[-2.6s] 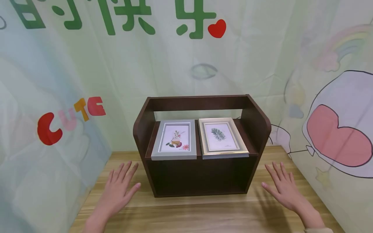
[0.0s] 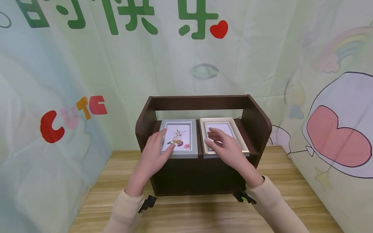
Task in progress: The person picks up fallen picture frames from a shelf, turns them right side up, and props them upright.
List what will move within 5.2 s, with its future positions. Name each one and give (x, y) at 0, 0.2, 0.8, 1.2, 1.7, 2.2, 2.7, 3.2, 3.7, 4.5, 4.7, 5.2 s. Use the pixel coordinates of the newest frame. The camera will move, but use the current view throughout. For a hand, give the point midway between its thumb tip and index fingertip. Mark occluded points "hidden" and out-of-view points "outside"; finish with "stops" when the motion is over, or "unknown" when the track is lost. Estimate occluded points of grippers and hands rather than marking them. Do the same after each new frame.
gray picture frame with floral print: (177, 137) (177, 137) (177, 137) (177, 137) (178, 136) (179, 132) (180, 126) (181, 123) (180, 121) stops
left hand: (164, 138) (162, 134) (159, 132) (158, 131) (156, 133) (155, 132) (156, 128) (155, 125) (155, 122) (155, 124) stops
right hand: (199, 136) (193, 133) (186, 129) (187, 128) (188, 129) (190, 128) (191, 126) (192, 123) (192, 121) (191, 122) (191, 123) (192, 120)

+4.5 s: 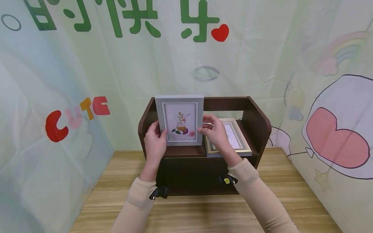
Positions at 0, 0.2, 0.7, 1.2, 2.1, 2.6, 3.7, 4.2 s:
left hand: (158, 124) (157, 125) (158, 126) (160, 130) (166, 137) (170, 138) (179, 140) (181, 140)
right hand: (192, 123) (192, 123) (194, 120) (200, 116) (204, 113) (201, 109) (185, 99) (181, 102)

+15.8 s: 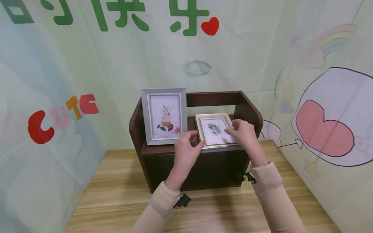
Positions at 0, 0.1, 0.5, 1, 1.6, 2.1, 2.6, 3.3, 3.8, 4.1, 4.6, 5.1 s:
gold picture frame with leaf print: (217, 131) (218, 131) (217, 130) (217, 130) (217, 126) (217, 124) (217, 122) (216, 119) (216, 117) stops
left hand: (195, 137) (196, 138) (196, 137) (194, 136) (194, 135) (193, 133) (192, 132) (192, 128) (191, 127) stops
right hand: (222, 125) (223, 126) (223, 131) (225, 131) (228, 126) (229, 124) (229, 122) (228, 119) stops

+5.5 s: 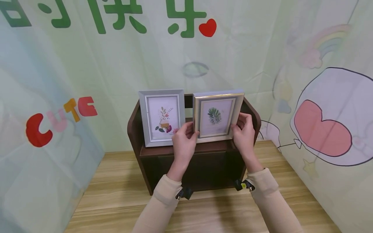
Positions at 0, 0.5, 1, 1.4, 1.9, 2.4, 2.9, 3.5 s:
left hand: (190, 127) (191, 128) (193, 130) (196, 131) (198, 132) (197, 132) (198, 132) (202, 134)
right hand: (227, 119) (226, 116) (228, 111) (228, 105) (223, 97) (215, 96) (209, 99) (208, 100)

